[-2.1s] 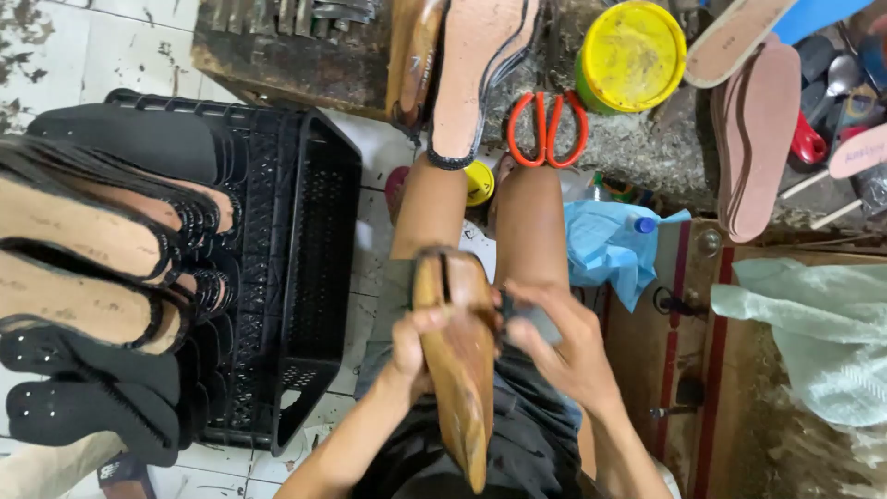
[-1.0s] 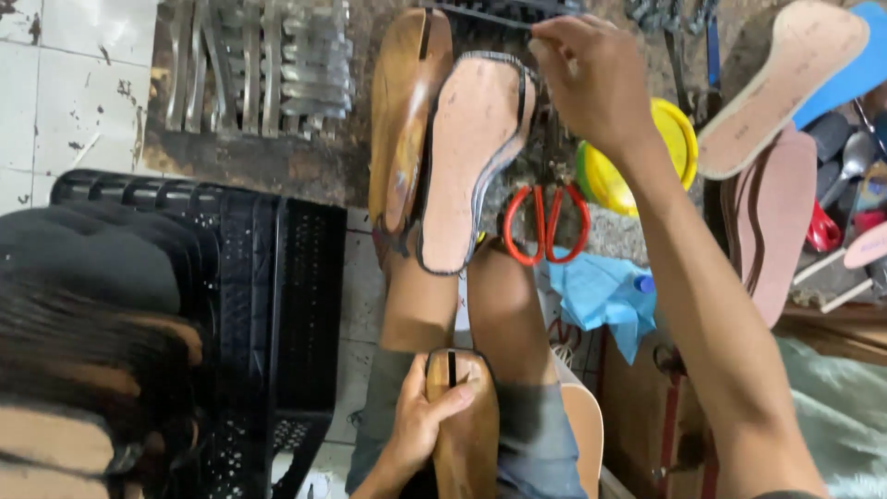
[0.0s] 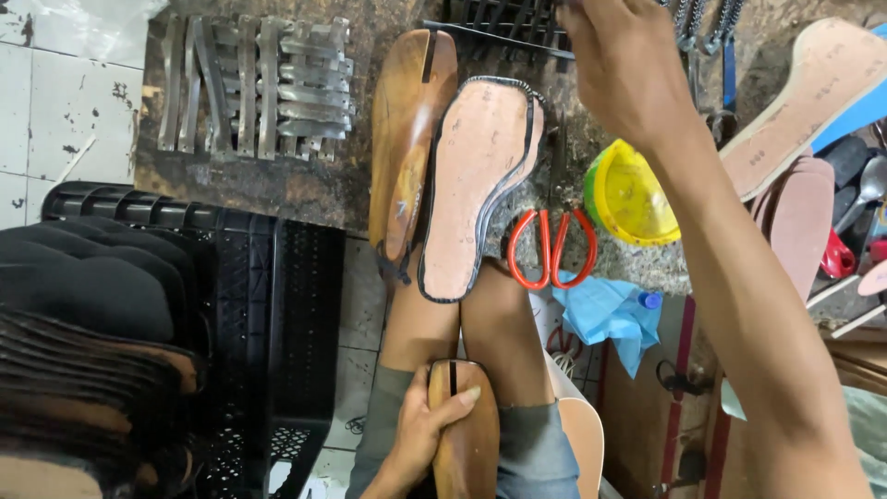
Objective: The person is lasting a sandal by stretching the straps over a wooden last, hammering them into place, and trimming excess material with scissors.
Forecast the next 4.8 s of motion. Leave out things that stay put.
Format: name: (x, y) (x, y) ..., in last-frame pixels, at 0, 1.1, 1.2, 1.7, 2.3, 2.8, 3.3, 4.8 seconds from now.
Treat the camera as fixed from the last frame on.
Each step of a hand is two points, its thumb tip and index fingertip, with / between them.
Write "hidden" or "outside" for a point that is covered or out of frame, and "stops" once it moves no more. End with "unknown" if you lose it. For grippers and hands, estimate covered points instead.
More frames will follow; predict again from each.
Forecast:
wooden shoe last with insole: (466, 437) outside outside outside outside outside outside outside
left hand: (471, 394)/(461, 369) outside outside outside outside outside outside outside

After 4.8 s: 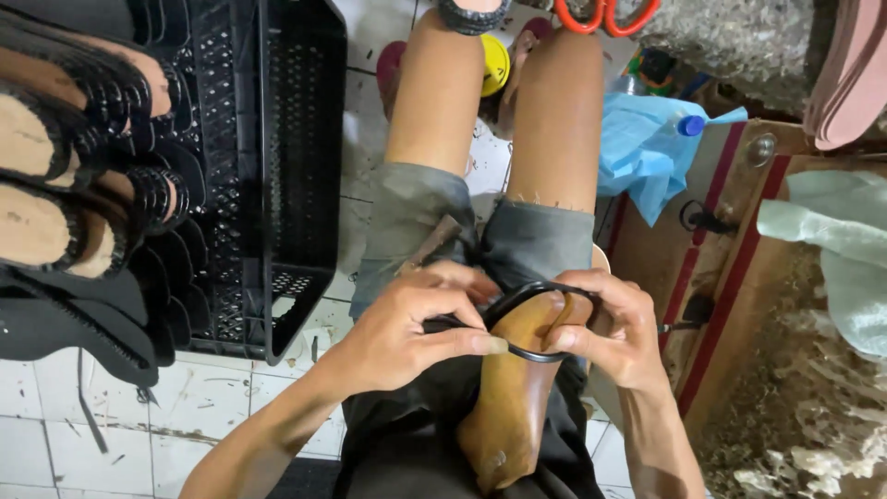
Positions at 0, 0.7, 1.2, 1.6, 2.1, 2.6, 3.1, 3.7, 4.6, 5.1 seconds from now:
wooden shoe last with insole: (516, 385) (525, 390) (523, 393) (524, 391) (505, 411) (513, 357) (454, 207) (503, 164) (507, 141) (506, 142)
short black sandal strap: (529, 355) (528, 354) (530, 355) (525, 358) (505, 404) (534, 324) (437, 153) (447, 120) (461, 73) (465, 75)
left hand: (492, 345)/(486, 335) (490, 323)/(492, 315) (494, 326)/(495, 319) (498, 322)/(500, 315) (468, 363)/(516, 373) (470, 286)/(544, 290) (385, 164)/(467, 132) (475, 154)/(451, 114) (543, 122)/(536, 123) (547, 124)/(536, 125)
right hand: (551, 337)/(552, 289) (578, 343)/(572, 293) (578, 345)/(568, 296) (566, 351)/(559, 298) (546, 385)/(533, 334) (557, 303)/(552, 249) (491, 317)/(539, 236) (556, 214)/(576, 118) unknown

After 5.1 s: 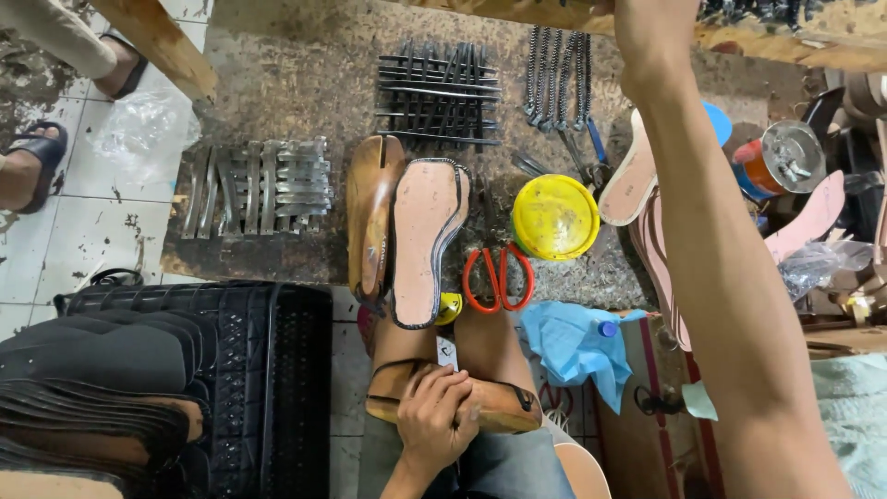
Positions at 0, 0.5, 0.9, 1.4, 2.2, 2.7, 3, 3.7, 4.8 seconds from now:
wooden shoe last with insole: (457, 396) (460, 403) (458, 414) (458, 414) (485, 424) (462, 395) (472, 399) (472, 406) (466, 415)
short black sandal strap: (414, 371) (418, 379) (423, 407) (432, 451) (523, 470) (514, 415) (523, 429) (517, 436) (502, 410)
long black sandal strap: hidden hidden (440, 346) outside outside (492, 454) (459, 445) (453, 439) (473, 475)
left hand: (475, 398)/(472, 389) (479, 398)/(474, 395) (454, 424)/(461, 379) outside (514, 474)/(469, 414) (426, 443)/(422, 398) (429, 449)/(433, 423) (437, 441)/(432, 435) (439, 480)/(413, 429)

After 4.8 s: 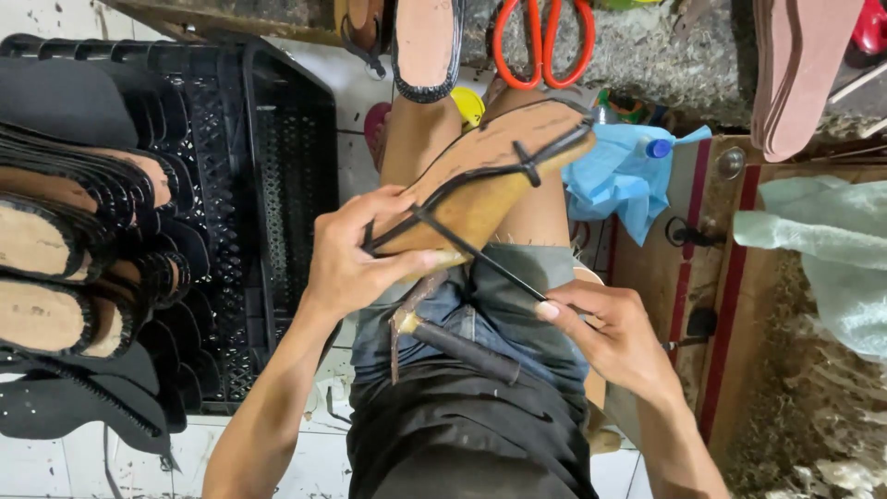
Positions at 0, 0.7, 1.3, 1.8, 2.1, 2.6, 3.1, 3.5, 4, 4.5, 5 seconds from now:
wooden shoe last with insole: (478, 194) (497, 256) (496, 198) (485, 186) (484, 189) (487, 187) (474, 184) (476, 173) (479, 165) (477, 161) (522, 236)
short black sandal strap: (528, 165) (539, 213) (547, 181) (535, 169) (532, 173) (532, 170) (520, 163) (520, 157) (519, 146) (534, 164) (549, 182)
long black sandal strap: (480, 255) (476, 298) (486, 202) (466, 207) (465, 204) (464, 199) (450, 187) (447, 185) (448, 171) (444, 164) (515, 248)
left hand: (439, 257)/(411, 200) (437, 311)/(436, 268) (449, 243)/(481, 204) (448, 237)/(467, 173) (448, 244)/(464, 172) (448, 242)/(463, 175) (461, 253)/(452, 170) (457, 217)/(449, 160) (463, 217)/(450, 157) (455, 213)/(448, 151) (467, 264)/(472, 218)
right hand: (543, 305)/(530, 309) (502, 317)/(501, 324) (489, 238)/(478, 252) (498, 259)/(485, 274) (477, 257)/(472, 272) (471, 254)/(466, 263) (454, 234)/(451, 239) (449, 251)/(459, 236) (454, 220)/(465, 183) (452, 204)/(454, 176) (508, 281)/(535, 254)

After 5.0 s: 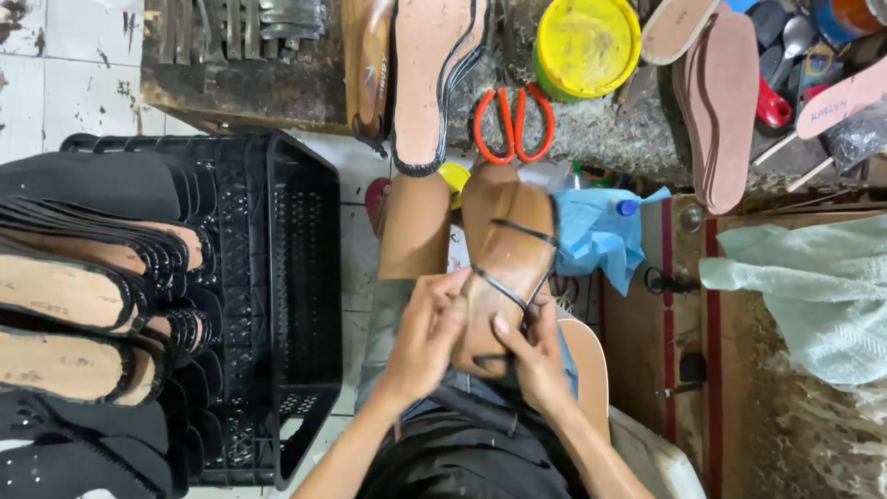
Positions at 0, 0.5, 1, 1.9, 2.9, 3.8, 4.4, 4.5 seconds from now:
wooden shoe last with insole: (506, 277) (433, 291) (462, 260) (455, 236) (437, 216) (460, 257) (442, 278) (443, 276)
short black sandal strap: (524, 230) (396, 268) (419, 249) hidden (375, 207) (413, 253) (407, 257) (429, 266)
long black sandal strap: (500, 287) (461, 308) (481, 264) hidden hidden (470, 251) (466, 281) (464, 280)
long black sandal strap: hidden hidden hidden hidden hidden (457, 295) (494, 344) (506, 349)
left hand: (459, 301)/(462, 263) (364, 255)/(368, 222) (407, 262)/(373, 230) (473, 258)/(462, 218) (468, 246)/(457, 206) (473, 301)/(495, 292) (442, 290)/(456, 269) (485, 309)/(440, 256)
right hand: (497, 318)/(519, 295) (534, 380)/(508, 312) (529, 315)/(525, 248) outside outside (481, 324)/(478, 327) (511, 346)/(512, 323) (518, 349)/(518, 330)

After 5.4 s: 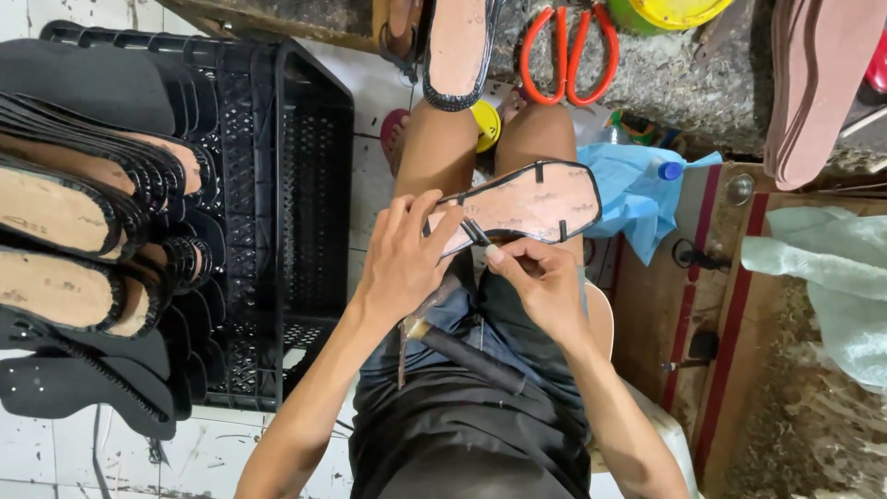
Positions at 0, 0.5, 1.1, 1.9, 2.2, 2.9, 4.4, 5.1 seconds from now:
wooden shoe last with insole: (506, 211) (506, 209) (508, 208) (469, 239) (464, 249) (501, 262) (512, 207) (502, 190)
short black sandal strap: (563, 230) (561, 230) (562, 229) (509, 194) (502, 205) (548, 229) (559, 203) (550, 183)
long black sandal strap: (467, 234) (467, 235) (458, 215) (440, 269) (438, 283) (485, 275) hidden hidden
long black sandal strap: (480, 234) (478, 236) (488, 247) (519, 292) (517, 304) (499, 268) (519, 223) (508, 194)
left hand: (451, 245)/(458, 215) (453, 234)/(462, 219) (454, 226)/(470, 223) (439, 301)/(416, 234) (434, 316)/(412, 251) (447, 278)/(456, 269) (485, 235)/(513, 184) (492, 235)/(503, 164)
right hand: (491, 252)/(491, 257) (487, 253)/(488, 259) (499, 267)/(501, 273) (573, 312)/(561, 319) (573, 315)/(564, 325) (520, 296)/(519, 309) (527, 270)/(519, 282) (519, 218)/(543, 216)

